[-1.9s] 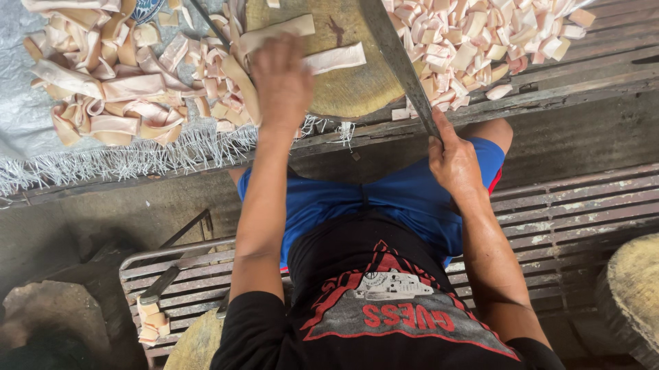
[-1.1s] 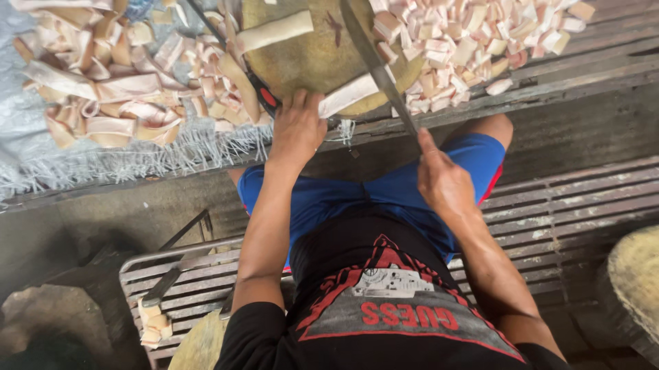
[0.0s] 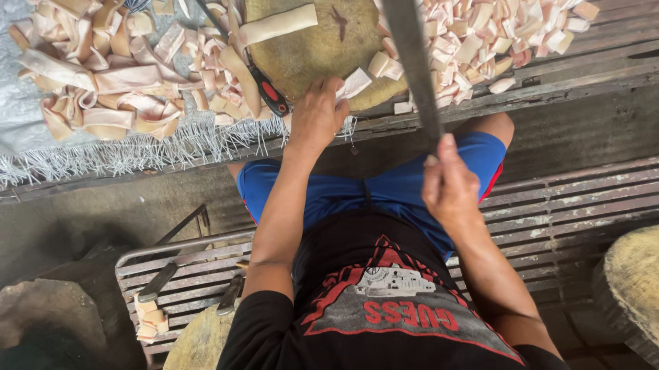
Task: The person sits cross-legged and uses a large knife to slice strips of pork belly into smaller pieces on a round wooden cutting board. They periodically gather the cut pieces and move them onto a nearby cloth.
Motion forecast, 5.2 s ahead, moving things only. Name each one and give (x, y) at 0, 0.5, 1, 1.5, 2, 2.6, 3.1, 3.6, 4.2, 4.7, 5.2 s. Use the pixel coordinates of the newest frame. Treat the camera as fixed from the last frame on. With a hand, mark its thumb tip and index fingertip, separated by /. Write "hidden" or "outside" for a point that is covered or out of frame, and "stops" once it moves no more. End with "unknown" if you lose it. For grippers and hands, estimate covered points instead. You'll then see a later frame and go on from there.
large long-bladed knife: (418, 72) (386, 79) (364, 105) (404, 66) (438, 71) (427, 73) (395, 73) (371, 90) (375, 94) (374, 92) (404, 59)
pale pink pork strip: (350, 86) (345, 90) (368, 71) hidden hidden hidden hidden hidden hidden hidden hidden
cream-colored flat pork strip: (278, 25) (278, 25) (283, 24) (323, 49) (369, 82) (358, 89) (356, 91) (354, 85) (351, 91) (350, 85) hidden
left hand: (344, 100)/(339, 85) (340, 106)/(329, 81) (272, 47)/(250, 8) (322, 64)/(326, 46) (333, 109)/(348, 84) (334, 112)/(334, 100) (335, 112)/(335, 103) (340, 102)/(340, 94) (343, 110)/(341, 95) (339, 107)/(341, 94) (353, 85)/(352, 74)
right hand: (431, 160)/(441, 131) (422, 167)/(427, 137) (417, 174)/(413, 143) (440, 142)/(443, 108) (455, 151)/(468, 123) (441, 158)/(450, 129) (431, 159)/(435, 133) (421, 164)/(422, 132) (418, 168)/(417, 139) (417, 166)/(416, 136) (440, 124)/(437, 97)

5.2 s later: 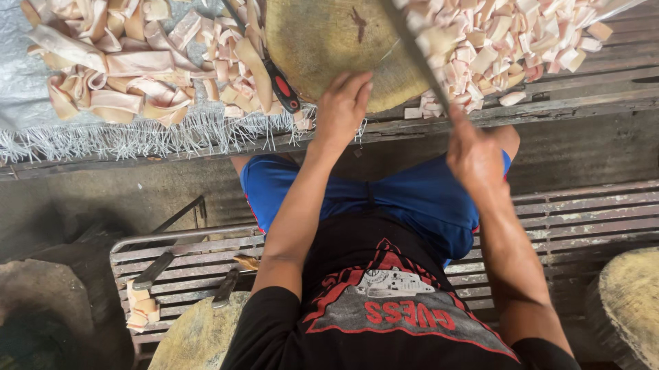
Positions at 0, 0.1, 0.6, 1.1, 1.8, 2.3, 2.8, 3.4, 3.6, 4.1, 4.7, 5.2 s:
large long-bladed knife: (422, 64) (448, 50) (369, 68) (300, 80) (315, 54) (317, 54) (323, 54) (357, 60) (378, 67) (436, 93) (398, 85) (398, 84)
thick pink pork strip: hidden hidden hidden hidden hidden hidden hidden (306, 47) (291, 33) (379, 79) (365, 85) (373, 80)
long whitish pork strip: hidden hidden hidden hidden hidden hidden hidden (295, 14) (298, 12) (286, 45) stops
pork strip with tan rind: hidden hidden hidden hidden hidden hidden hidden (296, 21) (300, 28) (306, 38) stops
left hand: (370, 86)/(370, 75) (381, 77)/(381, 62) (290, 72)/(280, 54) (268, 83)/(239, 73) (272, 10)/(237, 11) (266, 1)/(255, 4) (268, 26)/(235, 2) (303, 62)/(292, 34) (289, 52)/(280, 35) (373, 93)/(374, 58) (339, 110)/(336, 91) (349, 104)/(347, 87)
right hand: (453, 131)/(452, 103) (466, 109)/(468, 79) (389, 106)/(385, 67) (323, 116)/(319, 81) (330, 91)/(334, 54) (332, 91)/(334, 54) (334, 89)/(337, 51) (360, 94)/(370, 57) (383, 108)/(394, 69) (430, 145)/(449, 105) (432, 166)/(437, 131) (430, 166)/(434, 133)

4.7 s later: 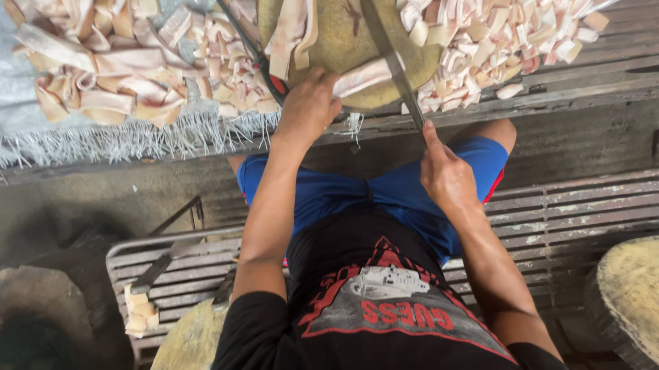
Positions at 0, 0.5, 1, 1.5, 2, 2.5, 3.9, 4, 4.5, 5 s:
large long-bladed knife: (397, 74) (398, 73) (390, 76) (396, 72) (393, 78) (433, 54) (465, 71) (451, 69) (413, 68) (380, 85)
long whitish pork strip: (285, 37) (285, 37) (285, 37) (285, 37) (286, 13) (284, 16) (371, 71) (371, 72) (361, 80) (359, 80)
left hand: (338, 101)/(335, 81) (349, 94)/(347, 77) (356, 86)/(354, 69) (359, 88)/(354, 69) (300, 45)/(280, 15) (270, 36)/(263, 16) (351, 92)/(350, 62) (353, 92)/(351, 59) (341, 102)/(337, 79) (348, 94)/(346, 76)
right hand: (432, 156)/(437, 120) (430, 156)/(434, 122) (426, 156)/(428, 121) (425, 157)/(430, 123) (422, 164)/(426, 130) (449, 132)/(456, 101) (463, 153)/(479, 124) (450, 150)/(464, 122) (432, 155)/(442, 124) (423, 156)/(429, 125)

